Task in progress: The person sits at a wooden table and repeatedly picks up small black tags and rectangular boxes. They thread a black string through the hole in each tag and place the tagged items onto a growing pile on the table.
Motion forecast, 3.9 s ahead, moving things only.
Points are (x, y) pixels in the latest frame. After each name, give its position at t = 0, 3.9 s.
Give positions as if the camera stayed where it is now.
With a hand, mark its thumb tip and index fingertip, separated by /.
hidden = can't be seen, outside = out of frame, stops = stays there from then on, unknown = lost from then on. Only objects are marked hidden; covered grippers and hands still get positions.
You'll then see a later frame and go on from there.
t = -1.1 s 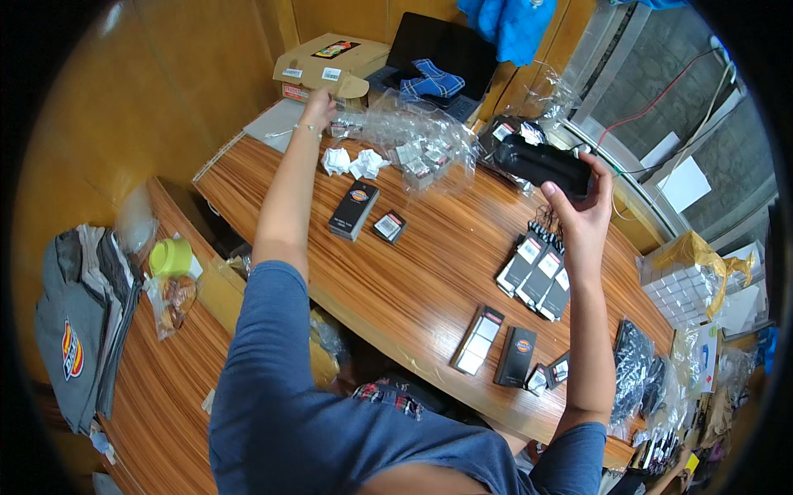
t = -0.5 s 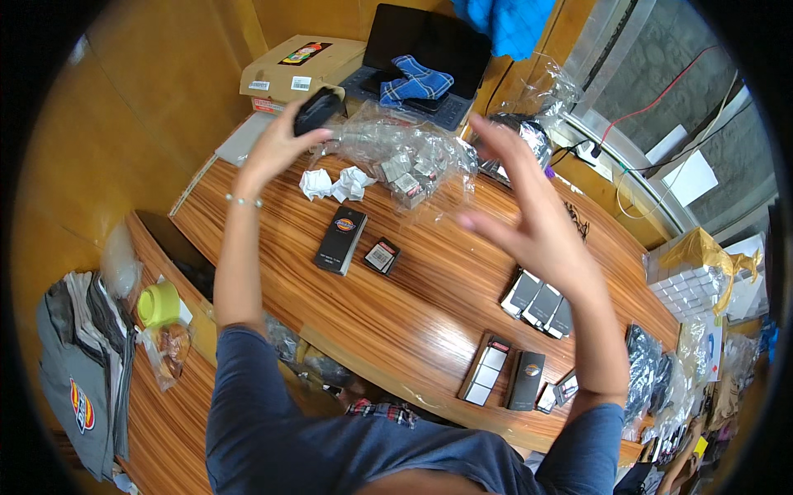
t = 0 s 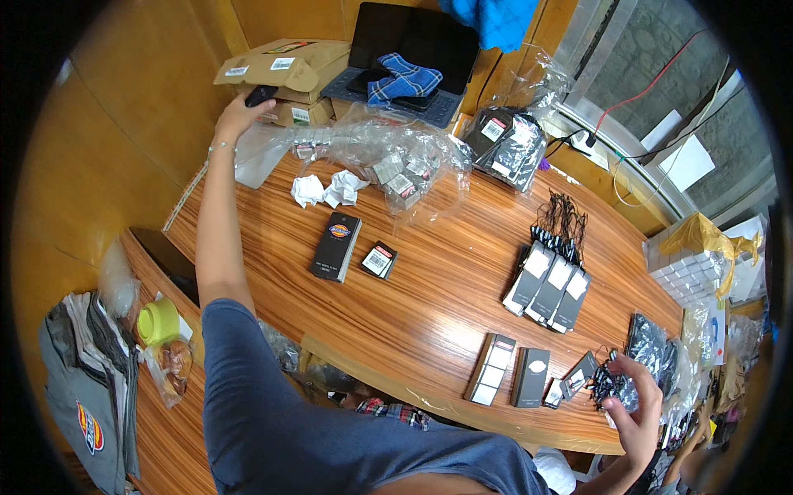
brown cardboard box with lid: (285, 72) (299, 85)
right hand: (601, 406)/(618, 362) outside

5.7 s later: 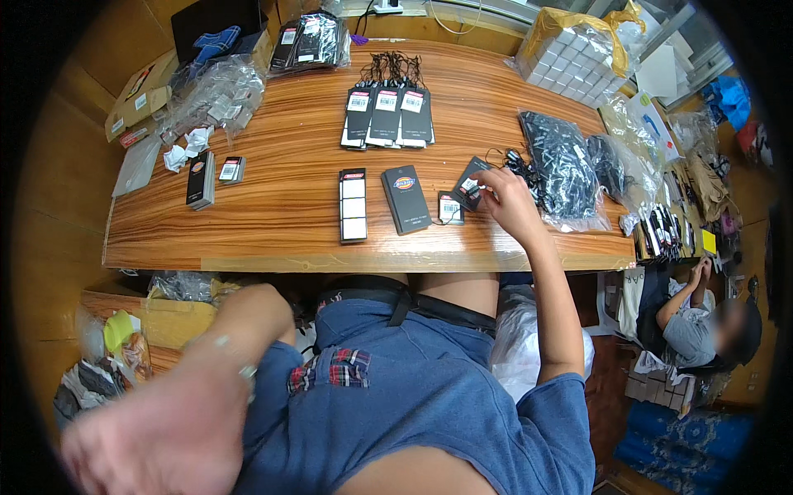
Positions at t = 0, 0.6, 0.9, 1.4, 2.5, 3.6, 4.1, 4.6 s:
right hand: (480, 191)/(478, 191) (461, 219)/(461, 218) (464, 204)/(467, 204) (507, 222)/(504, 215) (500, 315)/(498, 312) (427, 301)/(421, 284) (384, 263)/(384, 249) (400, 251)/(400, 236)

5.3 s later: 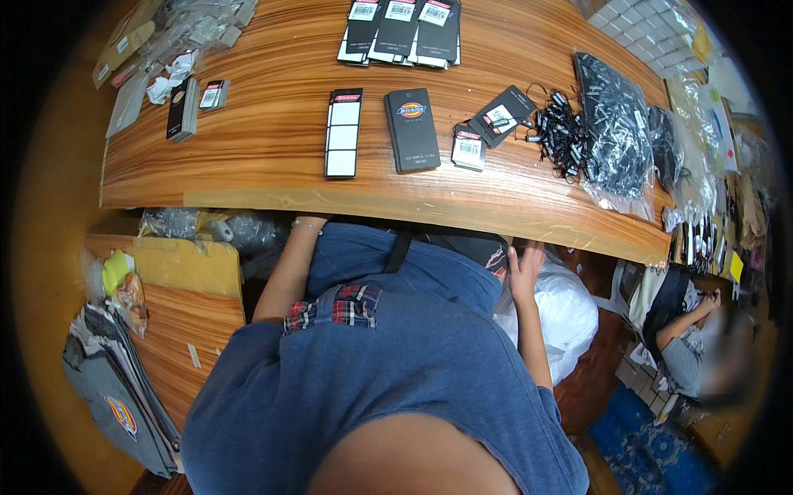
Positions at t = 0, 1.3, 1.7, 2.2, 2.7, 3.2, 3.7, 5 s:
black hang tag with barcode card and string: (502, 116) (502, 116) (502, 116) (534, 108) (545, 105) (487, 81) (496, 80) hidden
left hand: (342, 190)/(334, 176) (462, 129)/(449, 122) (470, 118)/(458, 116) (598, 84)/(586, 66) (557, 89)/(564, 84) (502, 38)/(530, 46) (525, 54)/(548, 56) (354, 120)/(350, 88)
right hand: (507, 252)/(530, 233) (539, 196)/(538, 200) (540, 191)/(538, 193) (576, 69)/(561, 79) (665, 53)/(642, 47) (584, 11)/outside (634, 58)/(623, 54) (615, 85)/(595, 77)

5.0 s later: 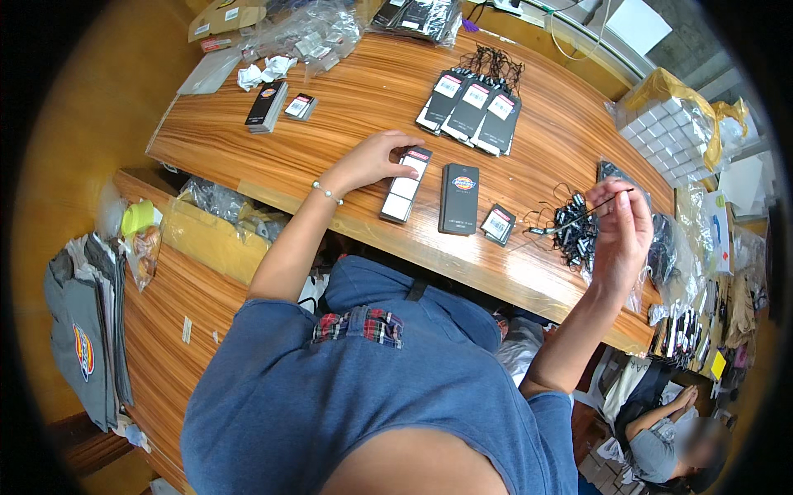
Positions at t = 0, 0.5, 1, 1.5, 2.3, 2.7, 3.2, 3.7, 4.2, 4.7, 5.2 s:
black hang tag with barcode card and string: hidden (509, 234) (509, 241) (513, 243) (499, 259) (490, 238) (485, 250) (500, 261) (500, 257) (498, 243) (495, 244)
long tag with white panels and red header: (405, 183) (486, 178) (513, 192) (519, 201) (485, 206) (488, 189) (485, 220) (498, 215) (503, 212) (508, 203) (505, 211)
left hand: (417, 176)/(420, 148) (482, 174)/(497, 142) (504, 201)/(514, 184) (507, 215)/(517, 196) (490, 231)/(510, 217) (492, 213)/(508, 200) (498, 226)/(516, 205) (503, 223)/(519, 201) (507, 219)/(524, 203) (510, 219)/(529, 211) (500, 226)/(517, 227)
right hand: (621, 193)/(609, 185) (523, 196)/(523, 203) (527, 201)/(528, 213) (528, 209)/(527, 219) (512, 225)/(520, 227) (507, 211)/(519, 216) (505, 228)/(521, 226) (523, 224)/(536, 213) (527, 226)/(538, 217) (540, 223)/(540, 213) (537, 223)/(543, 214)

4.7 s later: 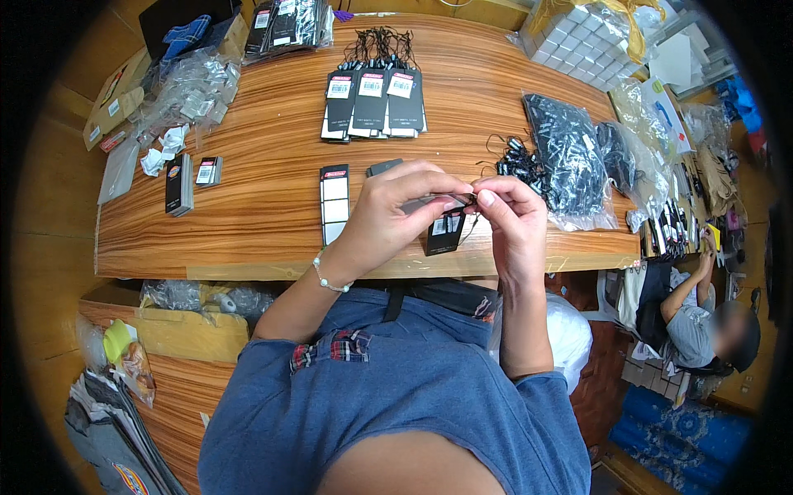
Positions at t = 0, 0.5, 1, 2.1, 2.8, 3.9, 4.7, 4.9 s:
black hang tag with barcode card and string: (445, 233) (443, 235) (460, 224) (497, 258) (458, 218) (503, 178) (506, 217) (506, 218)
long tag with white panels and red header: (434, 202) (434, 210) (444, 212) (493, 259) (460, 215) (512, 169) (506, 217) (506, 218)
black string with plastic seal: hidden hidden hidden hidden (500, 225) (505, 210) (520, 179) (525, 180)
left hand: (448, 205)/(463, 190) (441, 215)/(457, 211) (471, 206)/(479, 178) (505, 270)/(478, 219) (471, 215)/(456, 166) (490, 182)/(491, 168) (511, 172)/(516, 163) (513, 175)/(518, 166)
right hand: (479, 196)/(476, 185) (476, 198)/(479, 185) (499, 162)/(512, 153) (538, 183)/(521, 167) (586, 158)/(592, 129) (590, 172)/(592, 158) (533, 185)/(541, 172) (533, 188)/(541, 175)

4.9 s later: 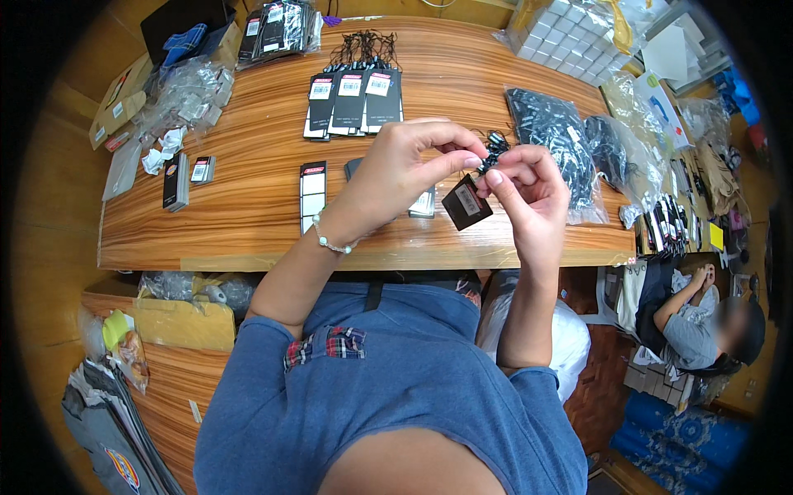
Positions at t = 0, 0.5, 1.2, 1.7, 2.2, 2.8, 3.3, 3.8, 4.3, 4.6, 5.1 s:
black hang tag with barcode card and string: (466, 203) (460, 205) (452, 210) (446, 220) (446, 222) (501, 255) (532, 272) (541, 247) (549, 246) (536, 235) (479, 255)
long tag with white panels and red header: (466, 203) (460, 205) (452, 210) (446, 220) (446, 222) (498, 257) (506, 271) (517, 258) (527, 245) (534, 238) (455, 275)
black string with plastic seal: (484, 165) (484, 163) (474, 180) (478, 193) (477, 164) (482, 166) (511, 156) (500, 152) hidden hidden hidden
left hand: (470, 159)/(478, 150) (469, 157)/(480, 149) (463, 171)/(472, 164) (468, 186)/(477, 182) (476, 187)/(473, 153) (490, 182)/(489, 174) (515, 160)/(505, 157) (501, 156)/(494, 153) (526, 157)/(520, 141) (532, 234)/(551, 200) (482, 249)/(508, 211)
right hand: (494, 172)/(503, 159) (495, 171)/(505, 160) (483, 189)/(495, 174) (482, 199)/(495, 182) (478, 203)/(476, 201) (574, 204)/(553, 213) (614, 212)/(602, 223) (630, 212)/(617, 219) (628, 214)/(613, 220) (617, 202)/(601, 200) (571, 174)/(565, 162)

